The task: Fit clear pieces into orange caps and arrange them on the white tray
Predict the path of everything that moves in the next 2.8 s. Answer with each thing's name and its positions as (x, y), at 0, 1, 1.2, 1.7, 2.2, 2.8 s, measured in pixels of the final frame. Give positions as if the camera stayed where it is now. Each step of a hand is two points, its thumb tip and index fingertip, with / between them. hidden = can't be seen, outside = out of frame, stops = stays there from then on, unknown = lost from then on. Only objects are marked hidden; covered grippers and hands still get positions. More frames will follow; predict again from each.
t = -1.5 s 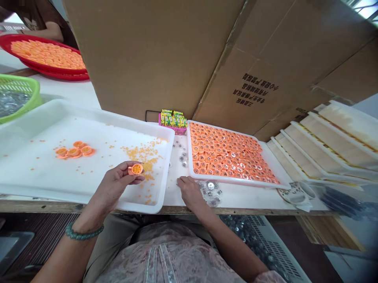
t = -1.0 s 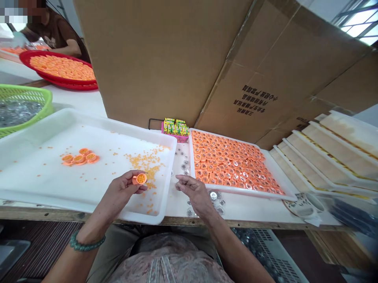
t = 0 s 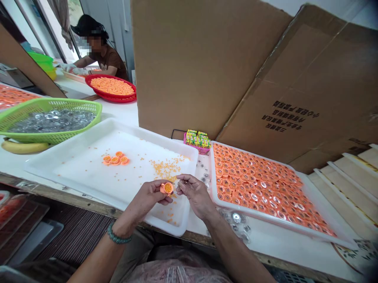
clear round plastic piece: (178, 189) (170, 190) (169, 191) (166, 188) (165, 189) (166, 191)
left hand: (172, 194)/(174, 185) (173, 198)/(177, 195) (173, 197)/(175, 195) (171, 192)/(176, 191) stops
right hand: (180, 185)/(178, 177) (171, 188)/(170, 187) (172, 189)/(168, 190) (172, 196)/(163, 186) (173, 195)/(164, 188) (174, 194)/(168, 190)

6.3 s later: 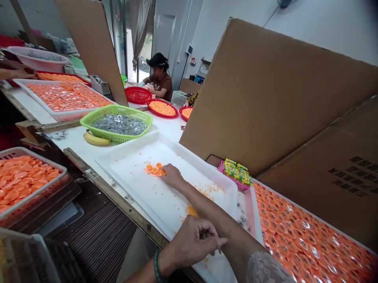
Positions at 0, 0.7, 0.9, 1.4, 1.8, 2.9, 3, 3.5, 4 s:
orange plastic cap: (163, 172) (215, 220) (214, 220) (214, 219) (218, 220) (217, 223) stops
clear round plastic piece: hidden hidden hidden hidden hidden hidden hidden (244, 272) (259, 277)
left hand: (229, 242)/(218, 248) (214, 211)/(218, 219) (214, 212)/(216, 211) (215, 215)/(213, 208) (218, 219)/(216, 210) (222, 227)/(216, 216) stops
right hand: (161, 176)/(161, 172) (224, 231)/(214, 210) (225, 233)/(218, 213) (226, 241)/(219, 221) (226, 233)/(223, 215) (235, 250)/(227, 242) (240, 263)/(231, 254) (245, 270)/(237, 260) (259, 278)/(252, 259)

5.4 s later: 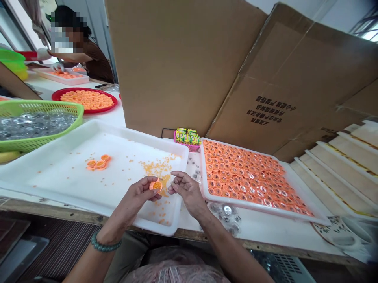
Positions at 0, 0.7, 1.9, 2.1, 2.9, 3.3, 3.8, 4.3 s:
right hand: (173, 185)/(172, 175) (169, 186)/(171, 182) (174, 182)/(173, 177) (173, 183)/(172, 175) (173, 185)/(175, 181) (173, 186)/(174, 182) (169, 191)/(176, 186) (172, 186)/(175, 186)

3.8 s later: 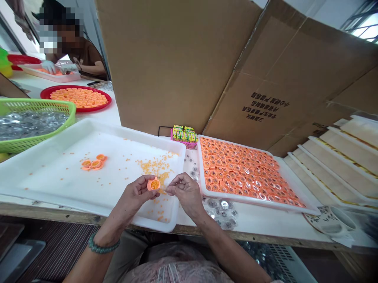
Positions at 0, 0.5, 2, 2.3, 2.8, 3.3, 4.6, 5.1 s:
orange plastic cap: (154, 185) (154, 185) (152, 185) (152, 186) (152, 189) (156, 185) (169, 189) hidden
clear round plastic piece: (166, 189) (167, 184) (154, 183) (153, 184) (153, 187) (157, 183) hidden hidden
right hand: (167, 188)/(174, 184) (170, 184)/(172, 183) (154, 195)/(155, 180) (155, 192)/(150, 181) (155, 194)/(149, 182) (161, 188)/(157, 179) (167, 188)/(168, 186) (261, 167)/(259, 170)

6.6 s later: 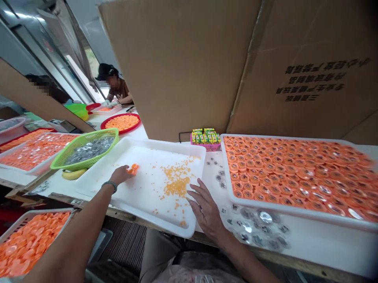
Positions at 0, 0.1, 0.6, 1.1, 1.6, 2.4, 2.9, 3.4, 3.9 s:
orange plastic cap: hidden hidden (134, 176) (139, 175) (161, 178) (174, 188) (175, 188) (173, 190) (174, 193)
clear round plastic piece: hidden hidden hidden hidden (210, 192) (182, 183) (180, 184) (174, 187) (174, 191)
left hand: (133, 175)/(130, 169) (134, 175)/(130, 171) (135, 177)/(131, 175) (142, 179)/(140, 175) (165, 180)/(162, 176) (178, 194)/(176, 186) (179, 193)/(178, 186) (177, 193)/(181, 184) (178, 197)/(181, 190)
right hand: (192, 203)/(187, 193) (196, 205)/(193, 192) (203, 192)/(199, 186) (209, 203)/(204, 203) (212, 197)/(209, 190) (182, 182)/(181, 177) (181, 181)/(183, 179) (173, 185)/(177, 185) (175, 189)/(175, 189)

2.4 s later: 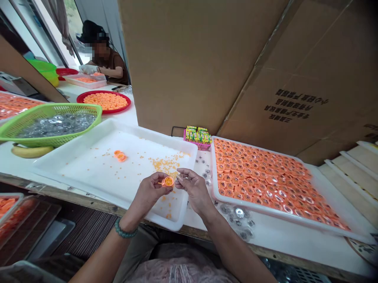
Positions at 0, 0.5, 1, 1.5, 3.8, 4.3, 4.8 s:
clear round plastic piece: (178, 178) (176, 178) (169, 181) (169, 185) hidden hidden hidden
left hand: (173, 188)/(170, 179) (172, 187)/(171, 179) (172, 187)/(175, 178) (173, 191)/(176, 184) unknown
right hand: (179, 177)/(177, 171) (178, 175)/(179, 173) (170, 178)/(171, 178) (171, 183)/(170, 182) (289, 177)/(290, 175) (288, 173)/(290, 172) (286, 168)/(287, 162)

